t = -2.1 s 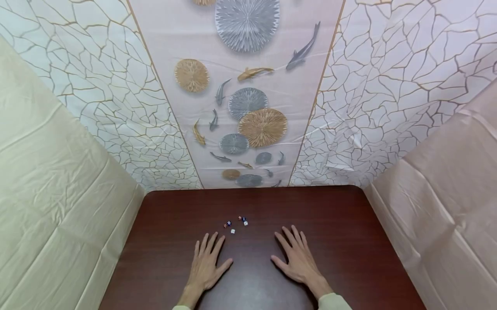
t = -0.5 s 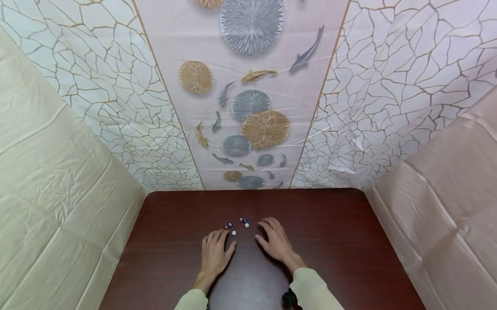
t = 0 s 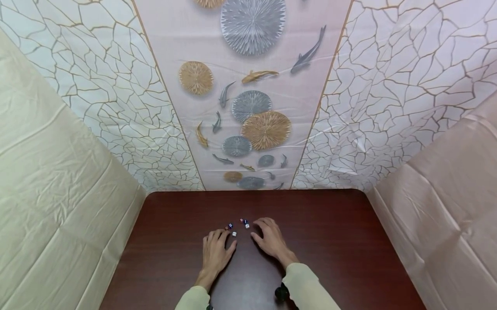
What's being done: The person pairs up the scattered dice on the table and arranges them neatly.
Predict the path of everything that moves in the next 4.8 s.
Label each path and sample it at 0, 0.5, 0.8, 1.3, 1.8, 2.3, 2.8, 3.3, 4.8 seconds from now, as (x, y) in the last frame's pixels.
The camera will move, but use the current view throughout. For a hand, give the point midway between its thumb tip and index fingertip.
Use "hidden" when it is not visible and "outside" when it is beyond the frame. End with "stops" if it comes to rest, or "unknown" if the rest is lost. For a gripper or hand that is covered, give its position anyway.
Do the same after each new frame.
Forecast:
white die: (235, 234) (235, 234) (235, 234) (234, 234) (234, 235) (234, 233) (233, 235) (237, 239) (248, 255)
white die: (247, 226) (247, 226) (247, 226) (247, 226) (247, 227) (248, 227) (251, 231) (257, 237) (273, 256)
left hand: (238, 236) (239, 235) (240, 235) (239, 235) (239, 235) (239, 234) (238, 235) (241, 239) (253, 255)
right hand: (258, 227) (254, 226) (253, 225) (252, 225) (252, 226) (253, 227) (256, 231) (261, 236) (277, 254)

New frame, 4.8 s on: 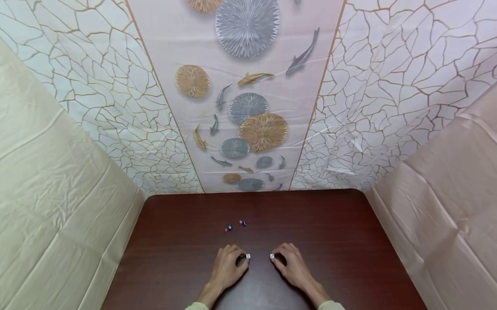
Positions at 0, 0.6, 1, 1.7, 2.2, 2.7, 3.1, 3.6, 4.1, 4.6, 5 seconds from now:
white die: (248, 257) (250, 258) (251, 259) (257, 260) (261, 261) (263, 261) (265, 260) stops
left hand: (253, 257) (255, 258) (256, 259) (261, 260) (265, 262) (267, 260) stops

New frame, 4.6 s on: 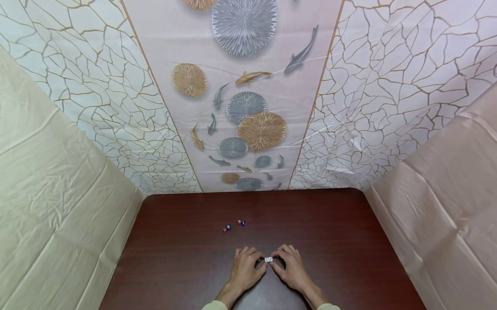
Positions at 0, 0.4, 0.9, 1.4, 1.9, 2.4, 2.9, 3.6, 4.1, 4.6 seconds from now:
small red die: (224, 230) (224, 230) (224, 230) (224, 230) (224, 230) (224, 230) (224, 231) (225, 231) (226, 236) (230, 241)
left hand: (270, 259) (270, 260) (260, 251) (243, 237) (232, 231) (230, 230) (230, 229) (231, 230) (231, 235) (236, 240)

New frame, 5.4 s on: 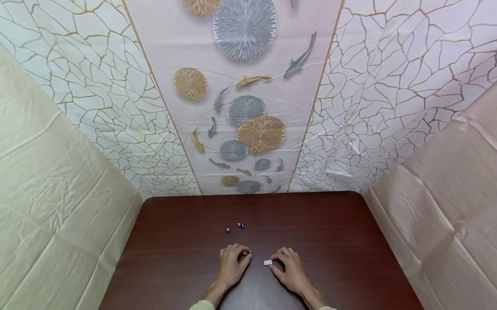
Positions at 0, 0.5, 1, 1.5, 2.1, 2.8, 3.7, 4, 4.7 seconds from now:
small red die: (251, 252) (260, 253) stops
left hand: (256, 252) (265, 253) stops
right hand: (274, 261) (274, 261) (274, 261) (274, 261) (275, 261) (277, 254) (263, 226) (256, 223) (245, 223)

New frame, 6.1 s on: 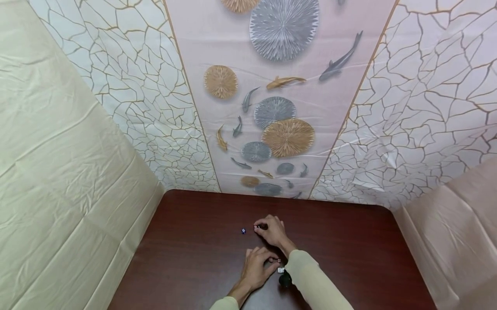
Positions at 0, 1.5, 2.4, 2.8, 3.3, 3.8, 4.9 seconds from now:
small red die: (256, 227) (281, 244) (285, 259) stops
right hand: (259, 226) (285, 242) (289, 257) stops

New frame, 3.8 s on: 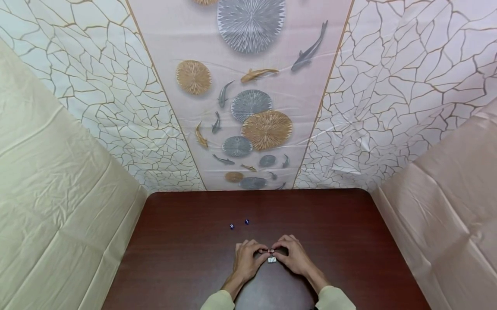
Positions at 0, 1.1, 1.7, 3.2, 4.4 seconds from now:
left hand: (273, 250) (273, 250) (268, 249) (237, 227) (238, 230)

